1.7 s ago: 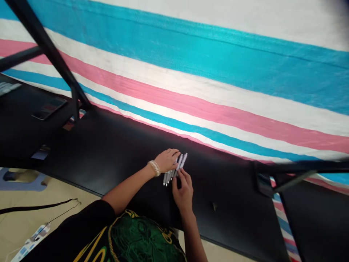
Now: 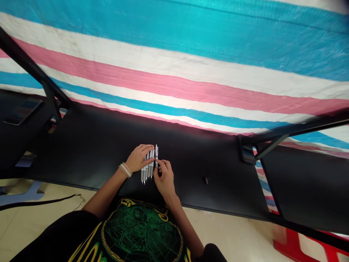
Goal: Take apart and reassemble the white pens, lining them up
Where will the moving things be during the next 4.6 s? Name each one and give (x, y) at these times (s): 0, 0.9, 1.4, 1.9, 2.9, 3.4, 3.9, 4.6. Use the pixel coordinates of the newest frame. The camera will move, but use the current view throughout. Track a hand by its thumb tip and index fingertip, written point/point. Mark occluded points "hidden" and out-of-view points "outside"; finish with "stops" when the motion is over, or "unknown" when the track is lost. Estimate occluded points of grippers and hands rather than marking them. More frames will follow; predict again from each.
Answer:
left hand: (154, 159)/(156, 148) (154, 159)/(155, 146) (154, 159)/(155, 145) (152, 155)/(152, 142) (145, 164)/(143, 149) (145, 163)/(144, 148) (145, 164)/(145, 150) (144, 164)/(146, 150)

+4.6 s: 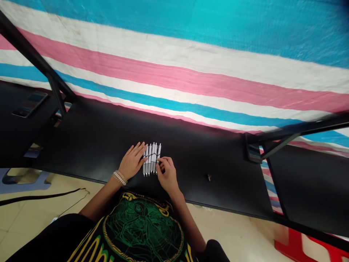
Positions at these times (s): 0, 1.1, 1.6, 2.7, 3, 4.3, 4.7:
white pen with grey grip: (159, 156) (158, 156) (165, 157) (151, 156) (151, 156) (150, 155) (149, 154)
left hand: (147, 158)/(149, 145) (142, 155)/(144, 144) (141, 154)/(143, 145) (145, 149)/(147, 146) (146, 148)/(148, 149) (142, 145)/(143, 146) (140, 145)/(142, 146)

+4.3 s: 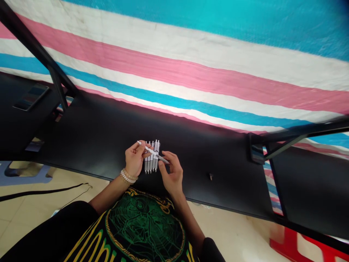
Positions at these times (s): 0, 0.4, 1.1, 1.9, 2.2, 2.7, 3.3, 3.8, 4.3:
white pen with grey grip: (153, 152) (152, 152) (146, 145) (155, 152) (155, 152) (156, 154) (153, 155) (140, 156) (144, 152)
left hand: (145, 142)/(146, 143) (143, 142)/(144, 143) (137, 137)/(138, 138) (148, 143)/(149, 145) (148, 143)/(148, 144) (148, 144)/(149, 145) (146, 143)/(147, 144) (131, 137)/(135, 140) (130, 134)/(140, 138)
right hand: (161, 161)/(161, 153) (165, 162)/(159, 155) (170, 162)/(162, 154) (164, 160)/(168, 151) (165, 160)/(167, 153) (166, 160)/(166, 155) (159, 164)/(157, 160) (163, 164)/(163, 158) (157, 167)/(158, 157)

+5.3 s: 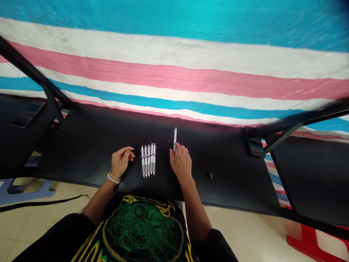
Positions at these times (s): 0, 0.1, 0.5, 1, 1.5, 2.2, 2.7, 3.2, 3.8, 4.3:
white pen with grey grip: (154, 159) (154, 159) (160, 156) (150, 160) (145, 156) (147, 153) stops
left hand: (130, 149)/(133, 148) (130, 149)/(133, 148) (131, 149)/(134, 148) (144, 149)/(147, 146) (139, 148)/(138, 143) (141, 147)/(140, 143) (140, 147)/(140, 144) (141, 146)/(140, 144) (141, 147)/(141, 148) (140, 147)/(139, 144)
right hand: (170, 150)/(172, 144) (166, 153)/(167, 148) (156, 164)/(156, 165) (152, 169)/(153, 168) (154, 162)/(150, 162) (158, 162)/(154, 158) (158, 164)/(153, 157) (159, 165)/(154, 156) (159, 166)/(151, 159) (157, 159)/(152, 156)

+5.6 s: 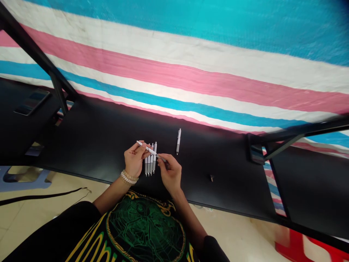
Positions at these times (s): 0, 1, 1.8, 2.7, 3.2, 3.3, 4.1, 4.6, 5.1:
white pen with grey grip: (152, 151) (150, 150) (149, 149) (154, 152) (154, 153) (154, 153) (152, 155) (139, 155) (142, 157)
left hand: (146, 144)/(145, 142) (144, 143)/(144, 142) (141, 142)/(142, 142) (148, 144)/(147, 144) (149, 145)/(148, 144) (148, 145)/(148, 144) (150, 145)/(150, 144) (129, 138)/(135, 142) (133, 138)/(139, 142)
right hand: (161, 159)/(158, 155) (164, 160)/(158, 153) (167, 162)/(162, 159) (164, 160)/(167, 151) (164, 161)/(166, 152) (164, 161)/(166, 153) (158, 166)/(155, 162) (165, 165)/(163, 161) (161, 167)/(161, 159)

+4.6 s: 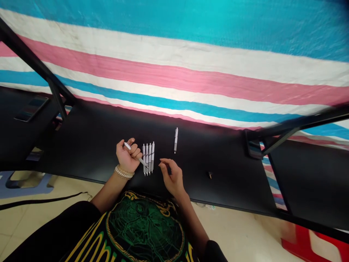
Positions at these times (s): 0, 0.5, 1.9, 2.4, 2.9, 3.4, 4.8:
white pen with grey grip: (136, 155) (139, 156) (171, 143) stops
white pen with grey grip: (144, 159) (144, 159) (137, 159) (146, 156) (147, 152) (147, 150) (151, 155)
left hand: (126, 139)/(132, 142) (129, 138)/(136, 142) (140, 152)/(139, 149) (142, 147)/(144, 144) (140, 143)/(141, 141) (140, 142)/(141, 142) (145, 146)/(146, 146)
right hand: (163, 164)/(160, 160) (158, 165)/(158, 158) (157, 163)/(155, 161) (150, 161)/(145, 160) (155, 158)/(152, 155) (155, 159)/(153, 155) (157, 160)/(155, 155)

